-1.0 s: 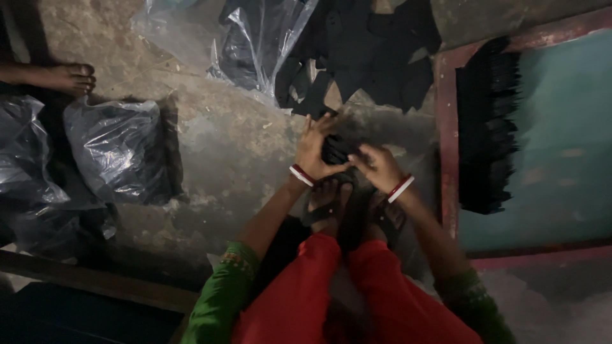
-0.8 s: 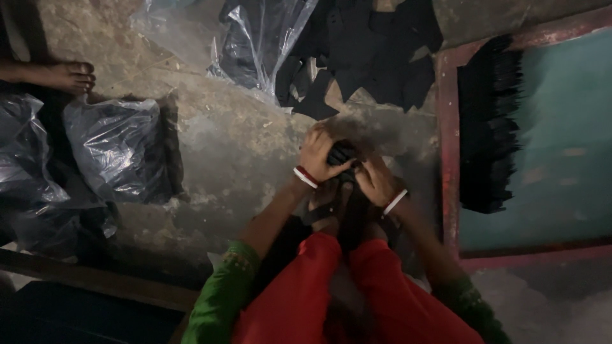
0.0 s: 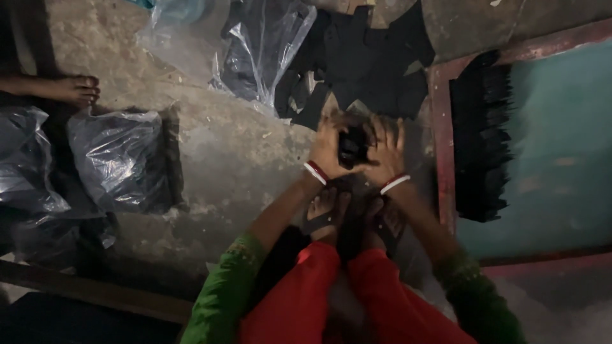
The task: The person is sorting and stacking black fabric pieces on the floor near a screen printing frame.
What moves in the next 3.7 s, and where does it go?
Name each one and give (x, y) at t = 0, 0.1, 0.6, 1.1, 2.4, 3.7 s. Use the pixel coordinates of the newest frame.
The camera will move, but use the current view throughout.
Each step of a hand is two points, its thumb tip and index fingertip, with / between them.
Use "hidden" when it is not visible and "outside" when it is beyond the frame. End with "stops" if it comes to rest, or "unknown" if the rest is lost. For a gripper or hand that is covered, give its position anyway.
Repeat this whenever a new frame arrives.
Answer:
small stack of black fabric pieces: (353, 145) (351, 137) (347, 138) (345, 133) (498, 247) (503, 227)
left hand: (367, 167)/(347, 121) (367, 159)/(342, 104) (358, 158)/(345, 109) (343, 156)/(338, 118) (436, 244)/(444, 218) (424, 227)/(430, 218)
right hand: (351, 158)/(367, 122) (353, 157)/(365, 110) (345, 148)/(358, 119) (345, 139)/(356, 107) (497, 265)/(515, 233) (487, 242)/(522, 205)

